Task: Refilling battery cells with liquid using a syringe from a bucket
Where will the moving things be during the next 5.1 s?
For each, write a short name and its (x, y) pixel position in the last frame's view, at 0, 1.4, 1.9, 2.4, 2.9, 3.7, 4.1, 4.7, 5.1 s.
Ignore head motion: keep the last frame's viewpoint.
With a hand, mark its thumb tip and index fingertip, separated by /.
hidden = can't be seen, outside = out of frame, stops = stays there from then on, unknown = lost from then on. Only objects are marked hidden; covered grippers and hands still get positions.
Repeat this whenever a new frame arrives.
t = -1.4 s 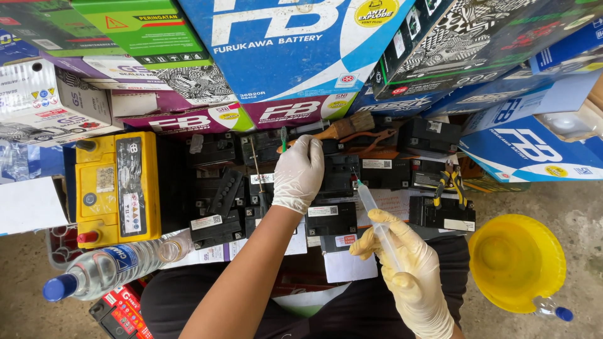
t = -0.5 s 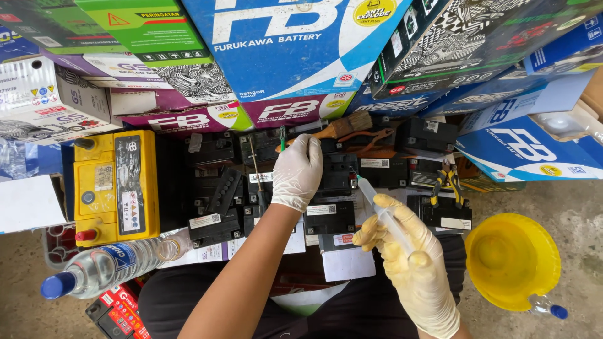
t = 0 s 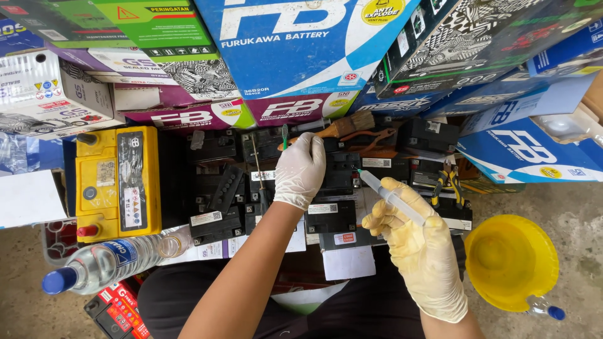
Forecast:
clear plastic syringe with green needle hub: (389, 196) (392, 194) (397, 197) (402, 176) (412, 180) (399, 185) (393, 183) stops
right hand: (436, 218)/(385, 183) (440, 209)/(388, 181) (459, 217)/(397, 185) (471, 175)/(395, 161) (511, 183)/(414, 166) (476, 194)/(398, 173) (460, 185)/(392, 173) (451, 185)/(391, 173) (452, 182)/(391, 172)

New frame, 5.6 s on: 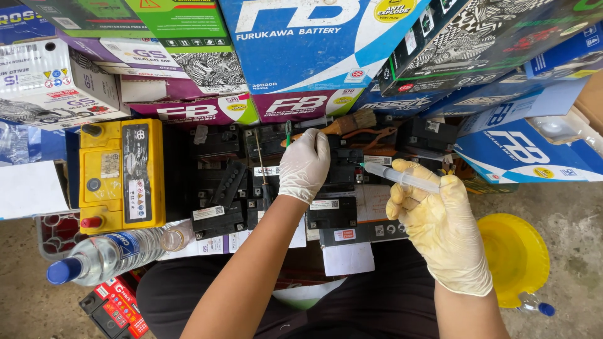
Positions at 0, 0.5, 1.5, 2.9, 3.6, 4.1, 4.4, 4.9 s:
right hand: (453, 176)/(396, 166) (455, 174)/(398, 167) (450, 176)/(399, 168) (435, 177)/(399, 169) (425, 176)/(395, 172) (436, 183)/(397, 171) (424, 184)/(394, 174) (425, 185)/(394, 175)

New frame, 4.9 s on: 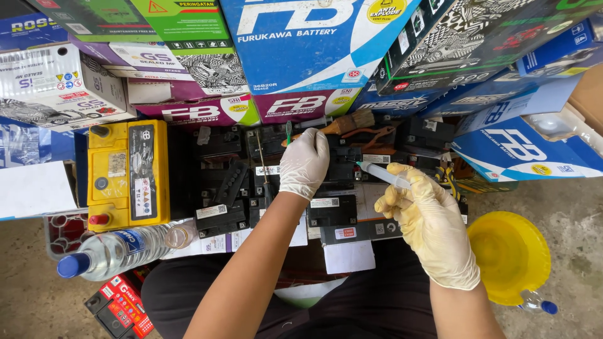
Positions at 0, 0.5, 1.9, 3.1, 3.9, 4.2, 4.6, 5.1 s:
clear plastic syringe with green needle hub: (387, 176) (388, 176) (390, 171) (414, 127) (384, 109) stops
right hand: (420, 179)/(390, 171) (418, 177)/(391, 172) (409, 169)/(396, 162) (446, 101)/(443, 80) (399, 92)/(389, 79) (391, 93)/(379, 86) (385, 96)/(372, 86) (384, 95)/(371, 91)

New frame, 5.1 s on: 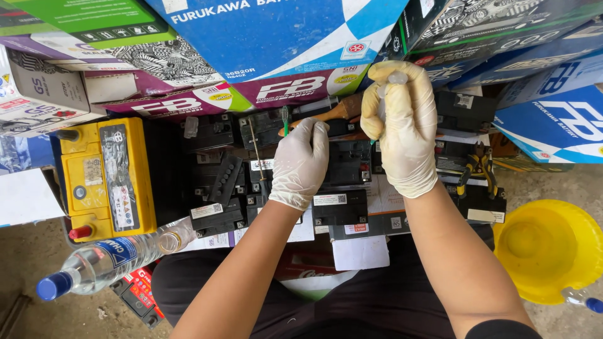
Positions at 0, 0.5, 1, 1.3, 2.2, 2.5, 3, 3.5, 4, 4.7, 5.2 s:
clear plastic syringe with green needle hub: (387, 102) (395, 103) (383, 104) (384, 101) (434, 102) (442, 103) (409, 107) (398, 106) (398, 102) (398, 99) (398, 95)
left hand: (320, 125)/(327, 130) (320, 124)/(326, 135) (319, 125)/(327, 132) (321, 126)/(327, 130) (340, 159)/(324, 117) (334, 193)/(327, 138) stops
right hand: (393, 81)/(376, 76) (412, 80)/(389, 79) (392, 85)/(370, 92) (393, 80)/(375, 79) (476, 74)/(447, 63) (481, 83)/(458, 58) (434, 83)/(416, 70) (417, 82)/(395, 84) (416, 81)/(392, 79) (418, 77)/(390, 76) (423, 69)/(393, 70)

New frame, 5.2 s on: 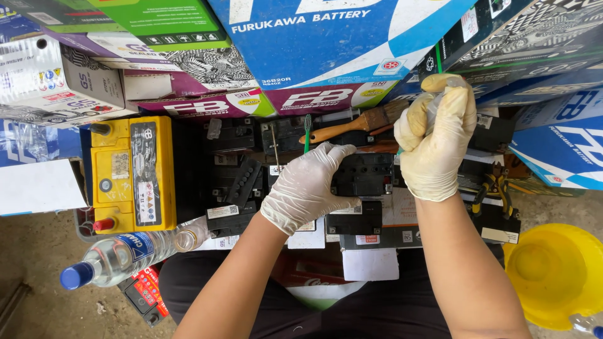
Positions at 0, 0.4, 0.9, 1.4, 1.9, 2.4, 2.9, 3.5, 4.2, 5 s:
clear plastic syringe with green needle hub: (432, 111) (434, 115) (425, 115) (432, 114) (416, 121) (422, 116) (423, 116) (487, 183) (479, 212) (468, 224)
left hand: (358, 205)/(355, 149) (359, 205)/(355, 150) (358, 207)/(355, 150) (357, 206)/(353, 151) (358, 205)/(356, 149) (359, 204)/(356, 149) (357, 204)/(355, 148) (350, 204)/(343, 152) (359, 206)/(355, 151) (355, 208)/(327, 145)
right hand: (460, 89)/(428, 87) (465, 95)/(428, 96) (447, 96)/(413, 97) (462, 95)/(419, 93) (438, 102)/(399, 105) (442, 93)/(406, 100) (441, 95)/(406, 101) (556, 180)/(557, 154) (524, 233)/(532, 205) (485, 243)/(501, 238)

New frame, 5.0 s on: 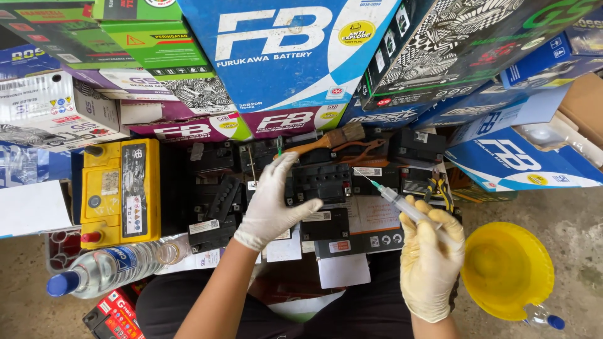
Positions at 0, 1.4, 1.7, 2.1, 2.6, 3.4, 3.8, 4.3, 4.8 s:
clear plastic syringe with green needle hub: (409, 209) (345, 238) (343, 236) (342, 236) (343, 234) (346, 227) (348, 226) (350, 224) (351, 222)
left hand: (320, 203)/(295, 155) (345, 214)/(336, 240) (340, 213)/(335, 233) (340, 212)/(334, 236) (340, 210)/(342, 226) (340, 207)/(337, 235) stops
right hand: (423, 224)/(432, 216) (339, 280)/(339, 242) (338, 278)/(338, 241) (338, 276)/(337, 240) (336, 273)/(338, 237) (342, 260)/(341, 235) (346, 257)/(344, 233) (349, 254)/(346, 230) (352, 249)/(348, 226)

